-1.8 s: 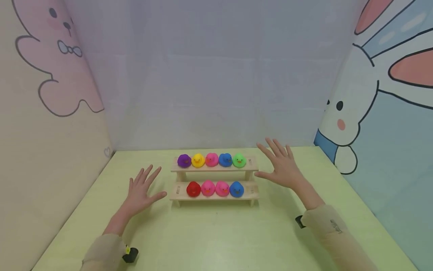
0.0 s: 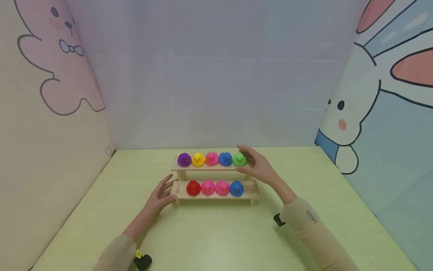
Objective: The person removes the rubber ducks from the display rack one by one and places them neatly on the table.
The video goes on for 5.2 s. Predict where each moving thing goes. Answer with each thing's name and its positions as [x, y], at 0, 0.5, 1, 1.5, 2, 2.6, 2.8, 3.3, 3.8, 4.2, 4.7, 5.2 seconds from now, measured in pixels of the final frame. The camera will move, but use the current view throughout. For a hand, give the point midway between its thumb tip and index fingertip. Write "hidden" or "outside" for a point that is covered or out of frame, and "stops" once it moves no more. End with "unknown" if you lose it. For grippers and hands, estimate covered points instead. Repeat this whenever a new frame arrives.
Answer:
green rubber duck: [239, 160] [239, 160] [239, 160] [239, 160] [239, 159] [239, 160] [238, 160] [239, 160] [239, 161] [257, 148] [268, 150] [269, 162]
right hand: [236, 158] [237, 157] [237, 157] [237, 158] [236, 158] [237, 158] [237, 159] [236, 159] [239, 159] [256, 147] [267, 148] [268, 160]

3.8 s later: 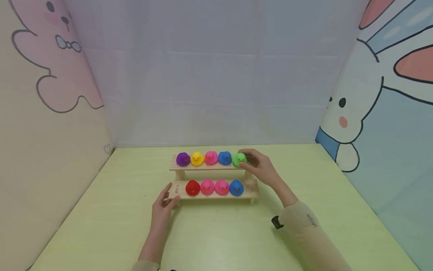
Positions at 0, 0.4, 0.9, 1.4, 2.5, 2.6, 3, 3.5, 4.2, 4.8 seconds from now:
green rubber duck: [239, 160] [257, 146] [269, 148] [270, 160] [266, 166] stops
right hand: [239, 157] [257, 145] [267, 146] [268, 158] [266, 163] [266, 163] [266, 162] [263, 146] [232, 140] [228, 147]

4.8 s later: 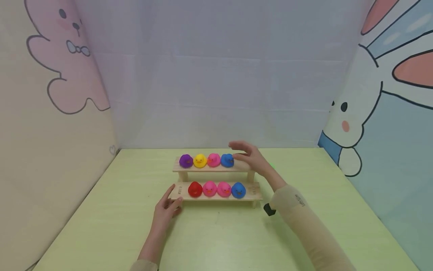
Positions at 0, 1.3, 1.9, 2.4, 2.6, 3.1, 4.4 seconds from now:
blue rubber duck: [227, 160] [227, 160] [227, 159] [227, 159] [227, 158] [227, 157] [277, 148]
right hand: [230, 149] [226, 158] [227, 158] [227, 157] [227, 156] [227, 156] [276, 148]

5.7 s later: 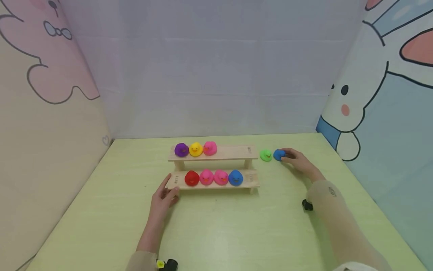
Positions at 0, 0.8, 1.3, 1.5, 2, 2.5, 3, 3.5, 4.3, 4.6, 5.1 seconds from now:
right hand: [280, 154] [282, 154] [282, 155] [282, 155] [282, 155] [278, 147] [257, 128] [227, 129] [205, 144] stops

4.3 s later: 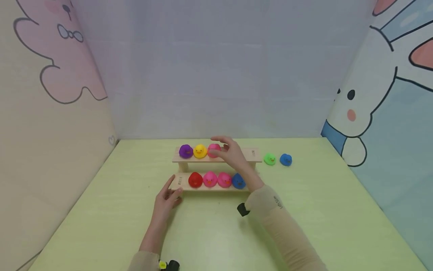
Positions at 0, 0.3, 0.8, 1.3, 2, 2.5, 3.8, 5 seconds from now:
pink rubber duck: [214, 150] [214, 150] [214, 150] [215, 150] [214, 151] [214, 150] [245, 140] [298, 148]
right hand: [209, 145] [208, 148] [208, 148] [209, 149] [210, 150] [210, 150] [244, 139] [298, 147]

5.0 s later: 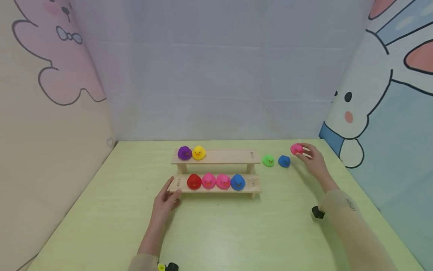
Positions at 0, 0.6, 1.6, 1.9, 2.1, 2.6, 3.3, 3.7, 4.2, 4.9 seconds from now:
pink rubber duck: [296, 149] [301, 160] stops
right hand: [297, 148] [300, 159] [302, 160] [302, 160] [302, 160] [302, 160] [300, 158] [289, 144] [255, 129] [206, 134]

